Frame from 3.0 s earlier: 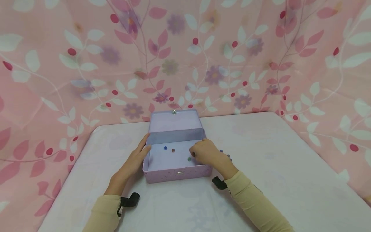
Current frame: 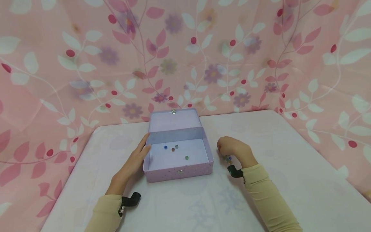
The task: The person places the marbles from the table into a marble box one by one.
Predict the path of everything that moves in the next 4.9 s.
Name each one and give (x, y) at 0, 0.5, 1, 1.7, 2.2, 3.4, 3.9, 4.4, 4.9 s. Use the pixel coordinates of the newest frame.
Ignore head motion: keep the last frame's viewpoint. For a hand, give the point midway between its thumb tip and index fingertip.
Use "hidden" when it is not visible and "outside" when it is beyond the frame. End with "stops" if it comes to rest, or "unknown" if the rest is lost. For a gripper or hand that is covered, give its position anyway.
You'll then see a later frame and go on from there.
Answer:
blue glass marble: hidden hidden hidden hidden hidden hidden hidden (206, 141) (195, 149)
right hand: (221, 154) (220, 154) (219, 154) (219, 154) (218, 154) (220, 149) (216, 142) (202, 142) (194, 151)

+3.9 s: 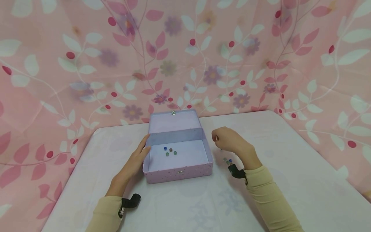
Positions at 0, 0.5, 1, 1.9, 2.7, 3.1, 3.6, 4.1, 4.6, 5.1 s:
blue glass marble: hidden (204, 141) (194, 149) (191, 156) (179, 152) (173, 150) stops
right hand: (215, 142) (201, 143) (193, 152) (190, 159) (193, 157) (190, 154) (196, 146) (204, 138) (216, 141) (219, 147)

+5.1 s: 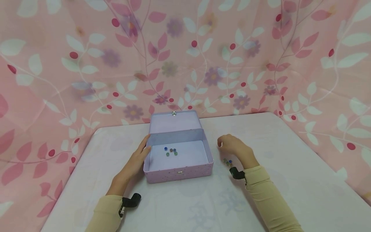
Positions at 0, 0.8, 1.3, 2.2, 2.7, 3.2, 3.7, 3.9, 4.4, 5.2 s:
blue glass marble: hidden hidden hidden (211, 142) (204, 140) (202, 141) (202, 145) (201, 147) (175, 155) (175, 155)
right hand: (219, 148) (221, 151) (218, 147) (209, 143) (202, 142) (201, 143) (200, 146) (201, 149) (201, 151) (208, 139)

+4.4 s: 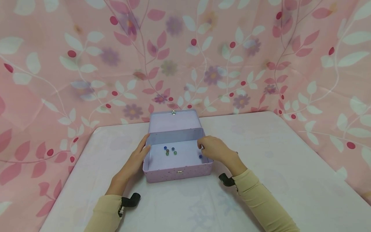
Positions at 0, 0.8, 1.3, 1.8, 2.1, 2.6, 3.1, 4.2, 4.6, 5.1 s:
blue glass marble: hidden hidden (237, 153) (237, 153) hidden hidden hidden (216, 135) (206, 137) (193, 146)
right hand: (201, 150) (208, 138) (225, 142) (234, 150) (236, 153) (237, 151) (232, 144) (214, 136) (204, 138) (192, 149)

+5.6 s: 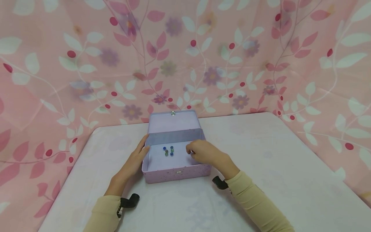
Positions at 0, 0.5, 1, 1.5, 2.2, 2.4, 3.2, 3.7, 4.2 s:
right hand: (190, 155) (193, 157) (192, 152) (201, 140) (221, 151) (224, 156) (224, 158) (220, 151) (217, 145)

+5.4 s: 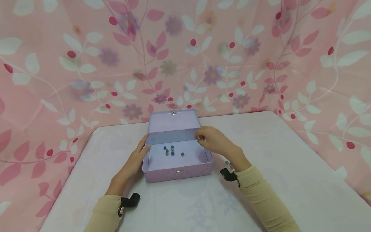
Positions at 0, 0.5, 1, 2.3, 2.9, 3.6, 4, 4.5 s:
green glass marble: (198, 139) (191, 146) (189, 152) hidden (187, 155) stops
right hand: (196, 141) (190, 148) (187, 155) (193, 158) (190, 156) (197, 146) (203, 143) (214, 148)

